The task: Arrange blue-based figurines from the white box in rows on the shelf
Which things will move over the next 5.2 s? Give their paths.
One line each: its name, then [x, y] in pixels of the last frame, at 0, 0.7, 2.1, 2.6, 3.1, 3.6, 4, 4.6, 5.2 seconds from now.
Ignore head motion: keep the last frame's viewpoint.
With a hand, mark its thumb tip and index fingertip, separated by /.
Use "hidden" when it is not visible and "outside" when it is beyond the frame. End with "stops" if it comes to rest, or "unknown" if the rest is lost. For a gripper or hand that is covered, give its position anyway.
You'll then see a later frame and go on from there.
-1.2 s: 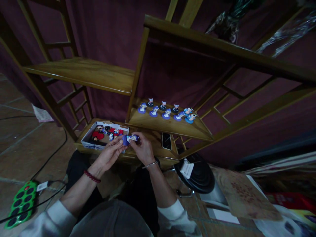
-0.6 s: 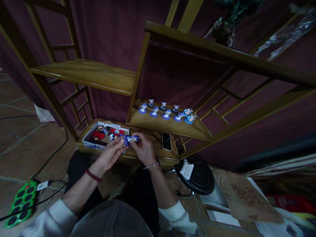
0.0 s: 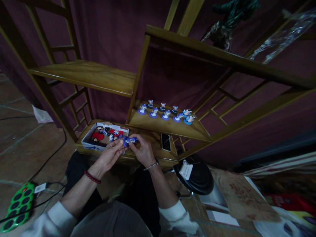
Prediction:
left hand: [124, 141]/[126, 140] [125, 143]/[126, 139] [126, 147]/[126, 138] [127, 147]/[126, 138] [127, 148]/[126, 139] [126, 147]/[126, 139] [125, 146]/[127, 143] [124, 146]/[128, 147] [124, 148]/[126, 149]
right hand: [131, 143]/[129, 139] [131, 143]/[128, 139] [130, 143]/[129, 140] [130, 143]/[129, 141] [130, 143]/[130, 141] [129, 144]/[129, 141] [129, 144]/[128, 140] [129, 146]/[126, 141] [128, 148]/[124, 145]

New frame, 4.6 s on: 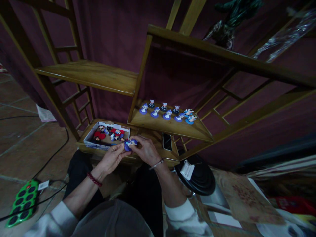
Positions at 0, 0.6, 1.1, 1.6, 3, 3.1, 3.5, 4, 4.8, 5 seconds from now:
white figurine on a blue base: [130, 144] [129, 145] [130, 142] [132, 143] [136, 139] [136, 138] [141, 137] [152, 133] [166, 132] [165, 132]
left hand: [126, 144]/[129, 145] [125, 146]/[128, 147] [125, 144]/[127, 143] [127, 146]/[130, 145] [132, 142]/[133, 139] [132, 141]/[134, 138] [138, 140]/[139, 136] [148, 137]/[150, 132] [163, 135]/[164, 132] [164, 135]/[164, 131]
right hand: [131, 145]/[128, 140] [129, 146]/[125, 144] [131, 145]/[130, 136] [131, 144]/[129, 139] [140, 142]/[140, 129] [141, 142]/[140, 130] [145, 139]/[144, 130] [155, 136]/[153, 131] [164, 136]/[164, 132] [163, 136]/[163, 132]

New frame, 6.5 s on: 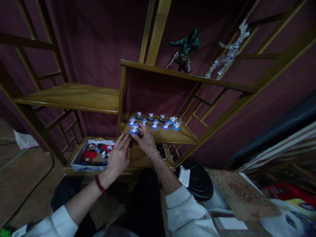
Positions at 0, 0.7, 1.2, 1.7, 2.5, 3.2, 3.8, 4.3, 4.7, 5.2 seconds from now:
left hand: [129, 147]/[132, 138] [128, 147]/[132, 138] [129, 146]/[133, 137] [131, 145]/[133, 137] [131, 146]/[133, 137] [130, 147]/[133, 138] [127, 150]/[132, 144] [118, 166]/[124, 160] [95, 163]/[100, 162] [87, 158]/[91, 159]
right hand: [133, 135]/[137, 124] [131, 135]/[134, 124] [131, 135]/[133, 126] [132, 135]/[132, 126] [133, 135]/[133, 126] [133, 135]/[134, 126] [140, 137]/[139, 132] [122, 153]/[119, 151] [104, 158]/[102, 156] [100, 155]/[100, 152]

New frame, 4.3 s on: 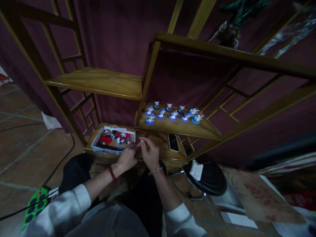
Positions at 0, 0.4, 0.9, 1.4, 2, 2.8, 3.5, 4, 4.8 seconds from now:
left hand: [136, 153]/[142, 148] [113, 148]/[117, 148] [105, 143]/[108, 143] [105, 141]/[108, 143] [106, 141]/[107, 144] [107, 142]/[109, 139] [108, 140]/[108, 143] [108, 142]/[108, 143] [111, 138]/[113, 133]
right hand: [142, 141]/[139, 139] [121, 144]/[119, 142] [116, 141]/[116, 139] [117, 140]/[118, 138] [117, 142]/[116, 139] [112, 141]/[112, 138] [119, 139]/[117, 136] [118, 141]/[117, 137] [117, 143]/[117, 140]

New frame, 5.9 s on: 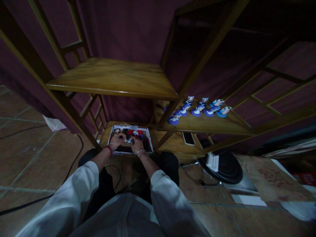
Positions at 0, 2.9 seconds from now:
small white and dark figurine: [130, 140] [139, 139]
right hand: [133, 143]/[130, 137] [140, 141]/[140, 136]

